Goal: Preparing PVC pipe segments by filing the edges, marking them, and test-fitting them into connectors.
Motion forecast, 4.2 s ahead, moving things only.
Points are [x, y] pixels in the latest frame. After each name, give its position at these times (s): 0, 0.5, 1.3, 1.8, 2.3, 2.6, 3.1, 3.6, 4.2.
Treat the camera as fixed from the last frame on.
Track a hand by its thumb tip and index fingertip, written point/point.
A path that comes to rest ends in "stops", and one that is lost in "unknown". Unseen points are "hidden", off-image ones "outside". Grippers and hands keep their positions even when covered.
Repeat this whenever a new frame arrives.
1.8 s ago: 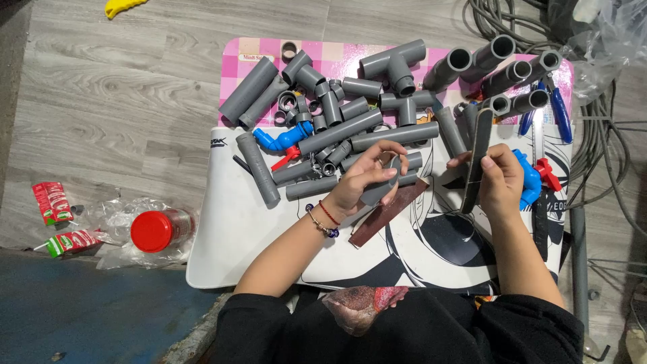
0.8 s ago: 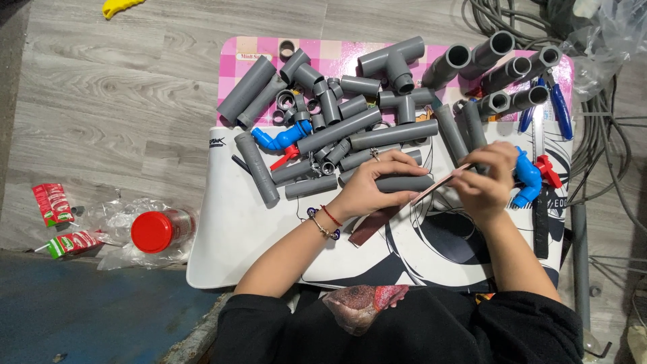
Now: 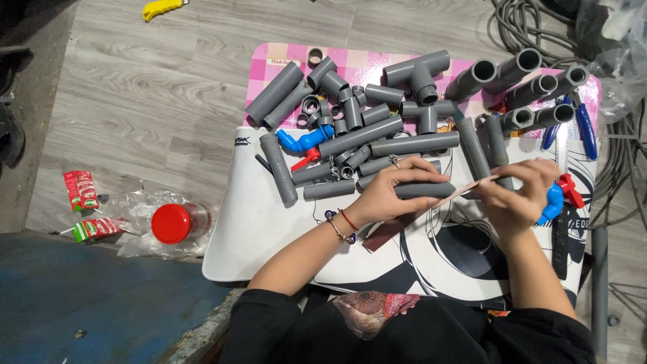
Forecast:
short gray PVC pipe segment: [425, 190] [426, 192] [427, 184] [409, 164] [403, 157] [402, 157] [426, 184] [438, 198] [436, 204]
black nail file: [467, 189] [493, 190] [447, 190] [456, 184] [445, 197] [438, 215] [433, 229] [446, 230] [449, 223]
left hand: [430, 204]/[444, 183] [431, 212]/[438, 170] [433, 196]/[427, 160] [419, 172]/[410, 138] [401, 150]/[397, 116] [399, 151]/[391, 116] [437, 194]/[432, 154] [437, 200]/[453, 173] [457, 229]/[445, 188]
right hand: [475, 180]/[482, 185] [507, 174]/[520, 169] [454, 186]/[441, 179] [461, 182]/[451, 174] [449, 198]/[441, 180] [434, 202]/[427, 196] [436, 210]/[443, 201] [439, 219]/[439, 211] [454, 200]/[451, 197]

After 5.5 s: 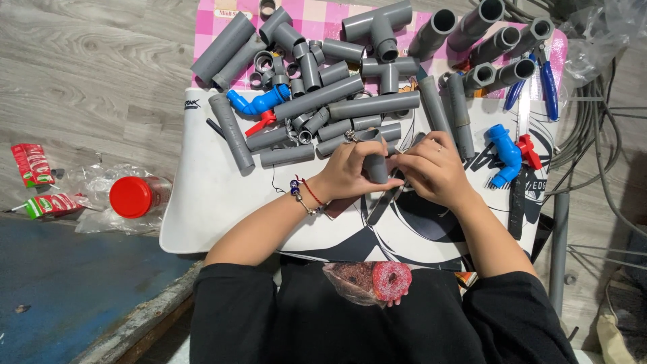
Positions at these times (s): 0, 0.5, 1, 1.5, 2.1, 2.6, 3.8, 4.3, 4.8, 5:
short gray PVC pipe segment: [375, 167] [370, 168] [378, 155] [375, 156] [377, 149] [372, 141] [384, 151] [380, 141] [374, 129] [379, 138]
black nail file: [392, 187] [393, 187] [394, 186] [393, 186] [397, 179] [376, 177] [357, 178] [398, 175] [438, 150] [386, 167]
left hand: [397, 180]/[380, 153] [381, 207]/[386, 147] [398, 179]/[397, 148] [390, 205]/[390, 137] [367, 189]/[394, 139] [378, 149]/[376, 97] [380, 150]/[380, 122] [375, 148]/[377, 121] [371, 129]/[368, 107] [379, 137]/[375, 115]
right hand: [398, 161]/[395, 160] [398, 161]/[393, 160] [398, 161]/[394, 158] [397, 160]/[392, 158] [422, 154]/[408, 149] [413, 161]/[416, 166] [405, 172]/[403, 164] [438, 142]/[437, 144] [469, 157]/[444, 135] [412, 163]/[417, 143]

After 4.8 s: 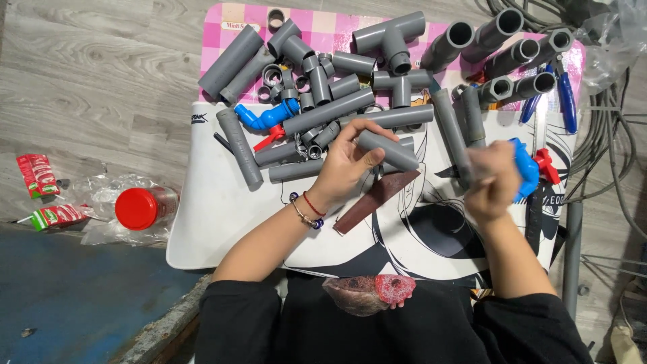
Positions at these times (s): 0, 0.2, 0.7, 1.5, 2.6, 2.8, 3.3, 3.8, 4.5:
short gray PVC pipe segment: [388, 152] [394, 160] [397, 164] [397, 173] [375, 165] [382, 180] [407, 198] [395, 202] [457, 191]
black nail file: [455, 174] [401, 190] [418, 194] [440, 182] [430, 163] [411, 153] stops
left hand: [385, 152]/[382, 128] [394, 160]/[389, 136] [392, 171]/[395, 145] [399, 173]/[412, 140] [371, 138]/[400, 133] [364, 138]/[417, 163] [368, 145]/[424, 165] [348, 146]/[409, 127] [385, 178]/[422, 145]
right hand: [487, 182]/[460, 155] [426, 185]/[431, 164] [457, 154]/[449, 156] [459, 151]/[467, 155] [464, 159]/[462, 157] [460, 183]/[440, 162] [409, 208]/[420, 186] [399, 213]/[406, 197] [444, 206]/[446, 184]

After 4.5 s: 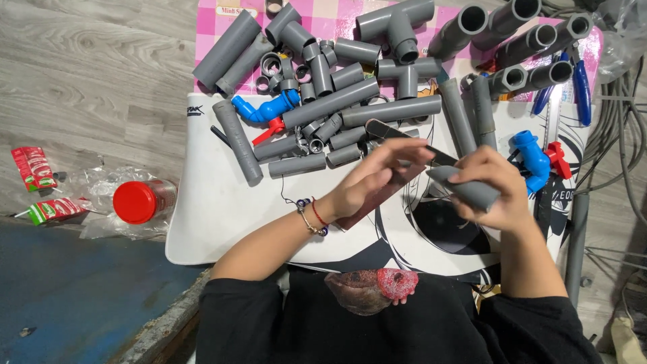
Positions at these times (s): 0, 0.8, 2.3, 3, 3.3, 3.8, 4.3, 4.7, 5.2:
short gray PVC pipe segment: [464, 187] [430, 199] [421, 208] [452, 206] [454, 207] [443, 193] [413, 199] hidden hidden
reddish-brown sandpaper strip: [381, 194] [359, 212] [355, 214] [405, 174] [405, 174] [405, 174] [395, 184] stops
left hand: [391, 175]/[430, 139] [411, 176]/[388, 197] [403, 176]/[382, 196] [414, 217]/[412, 214] [409, 209]/[423, 214] [408, 193]/[402, 190] [384, 198]/[371, 187] stops
right hand: [450, 202]/[453, 180] [414, 210]/[417, 197] [408, 209]/[408, 201] [445, 216]/[437, 197] [447, 222]/[439, 203] [433, 208]/[430, 186] [407, 200]/[410, 190] [419, 189]/[422, 184] [407, 208]/[407, 199]

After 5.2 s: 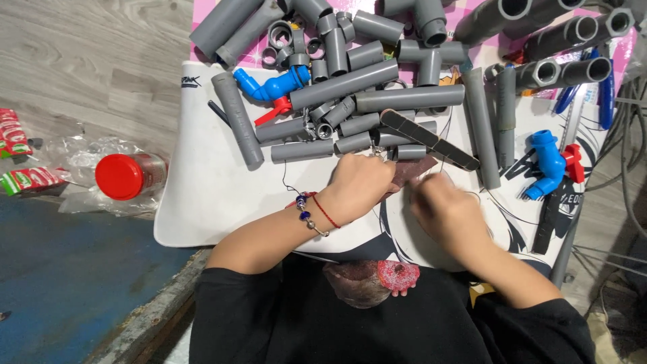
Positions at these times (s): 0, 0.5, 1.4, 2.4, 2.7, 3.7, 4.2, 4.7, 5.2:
short gray PVC pipe segment: hidden hidden hidden [459, 184] [441, 193] [436, 191] [433, 192] [438, 189] [439, 189]
reddish-brown sandpaper strip: [405, 174] [406, 174] [407, 174] [423, 193] [417, 186] [413, 178] [401, 192] [412, 179] [412, 182]
left hand: [393, 189]/[380, 176] [394, 189]/[382, 175] [394, 189]/[379, 177] [456, 212]/[465, 150] [450, 194]/[456, 161] [447, 184]/[439, 155] [422, 151]/[427, 111] [442, 180]/[450, 160] [442, 181]/[456, 165]
right hand: [418, 202]/[419, 192] [419, 196]/[417, 187] [416, 196]/[416, 194] [457, 189]/[464, 166] [444, 204]/[456, 169] [423, 206]/[454, 159] [421, 206]/[445, 167] [430, 202]/[454, 165] [431, 199]/[455, 169]

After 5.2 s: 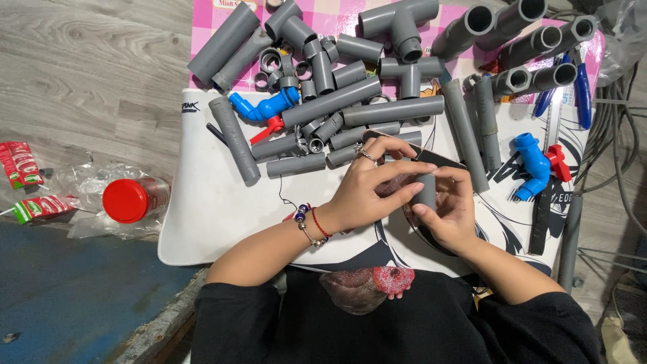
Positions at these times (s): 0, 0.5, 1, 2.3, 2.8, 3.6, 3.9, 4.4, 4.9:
reddish-brown sandpaper strip: [392, 185] [393, 185] [394, 182] [401, 182] [403, 178] [400, 181] [402, 182] [398, 183] [394, 186]
left hand: [421, 183]/[431, 167] [425, 188]/[425, 170] [419, 183]/[414, 176] [386, 206]/[378, 193] stops
right hand: [417, 203]/[437, 173] [418, 204]/[434, 177] [445, 184]/[438, 154] [417, 197]/[411, 179] [413, 200]/[403, 191] [424, 185]/[420, 174] [428, 190]/[423, 175] [421, 188]/[406, 183] [416, 183]/[401, 182]

